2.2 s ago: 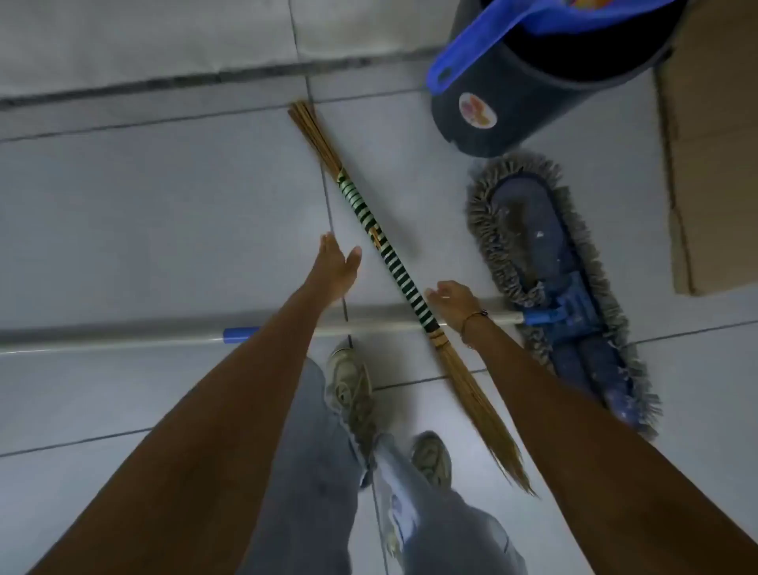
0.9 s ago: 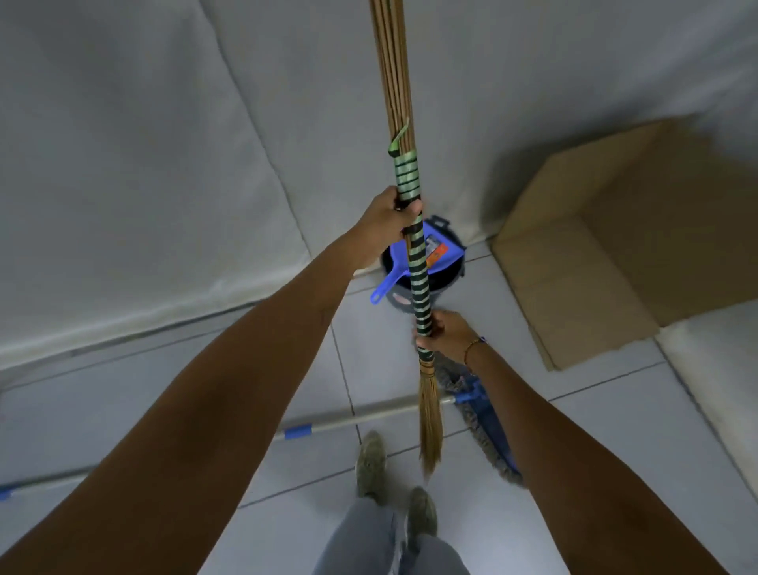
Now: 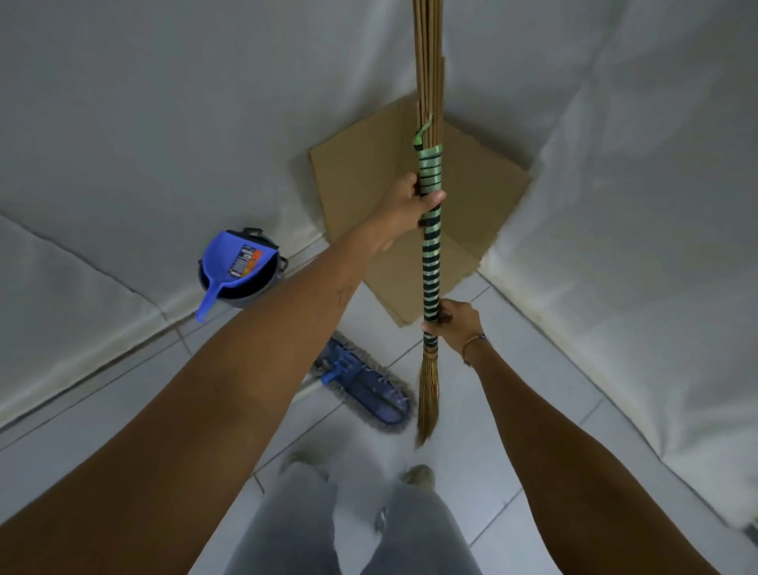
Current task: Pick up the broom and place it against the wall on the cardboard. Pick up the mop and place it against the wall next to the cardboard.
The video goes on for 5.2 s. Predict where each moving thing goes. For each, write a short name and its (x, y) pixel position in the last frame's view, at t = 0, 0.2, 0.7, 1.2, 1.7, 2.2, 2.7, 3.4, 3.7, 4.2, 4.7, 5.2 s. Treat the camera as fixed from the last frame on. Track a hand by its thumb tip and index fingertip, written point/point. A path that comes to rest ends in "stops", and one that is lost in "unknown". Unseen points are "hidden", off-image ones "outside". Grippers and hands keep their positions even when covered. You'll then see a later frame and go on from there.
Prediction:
stick broom with green and black striped grip: (431, 263) (467, 237) (501, 169) (459, 112) (423, 123) (398, 146) (403, 152) (398, 138) stops
left hand: (440, 198)/(435, 190) (490, 163)/(483, 155) (535, 76)/(527, 72) outside/(479, 0) (441, 36)/(435, 33) (408, 77)/(403, 73) (411, 86)/(402, 84) (380, 145)/(374, 152) (388, 205)/(363, 211) (372, 417)/(335, 427) outside outside
right hand: (420, 327)/(427, 320) (464, 299)/(467, 291) (499, 205)/(502, 201) (461, 128)/(465, 128) (428, 124)/(430, 124) (400, 142)/(405, 142) (407, 145)/(409, 148) (401, 141)/(399, 147) (402, 193)/(395, 191) (383, 376)/(384, 367) (225, 514)/(249, 500) (65, 494)/(80, 485)

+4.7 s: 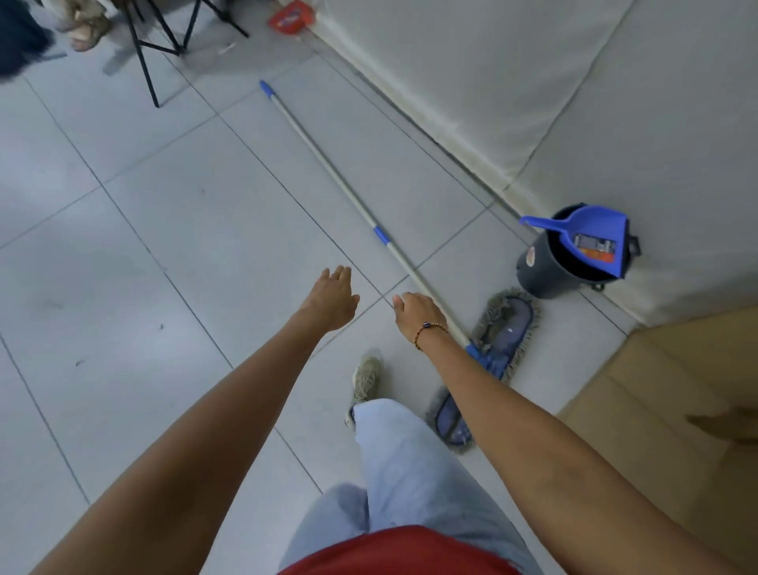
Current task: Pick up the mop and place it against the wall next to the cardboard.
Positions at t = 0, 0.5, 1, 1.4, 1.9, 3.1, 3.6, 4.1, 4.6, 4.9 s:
blue flat mop with white handle: (383, 236) (383, 236) (383, 236) (383, 236) (379, 229) (524, 40) (660, 130) outside outside outside
left hand: (355, 294)/(343, 269) (333, 157)/(323, 151) (355, 105)/(349, 109) (357, 157)/(350, 162) (357, 182)/(355, 190) outside outside outside outside outside
right hand: (399, 296)/(405, 312) (402, 175)/(404, 181) (397, 150)/(400, 151) (382, 194)/(391, 195) (376, 235)/(382, 236) (514, 64)/(528, 67) (633, 139)/(647, 146) outside outside outside

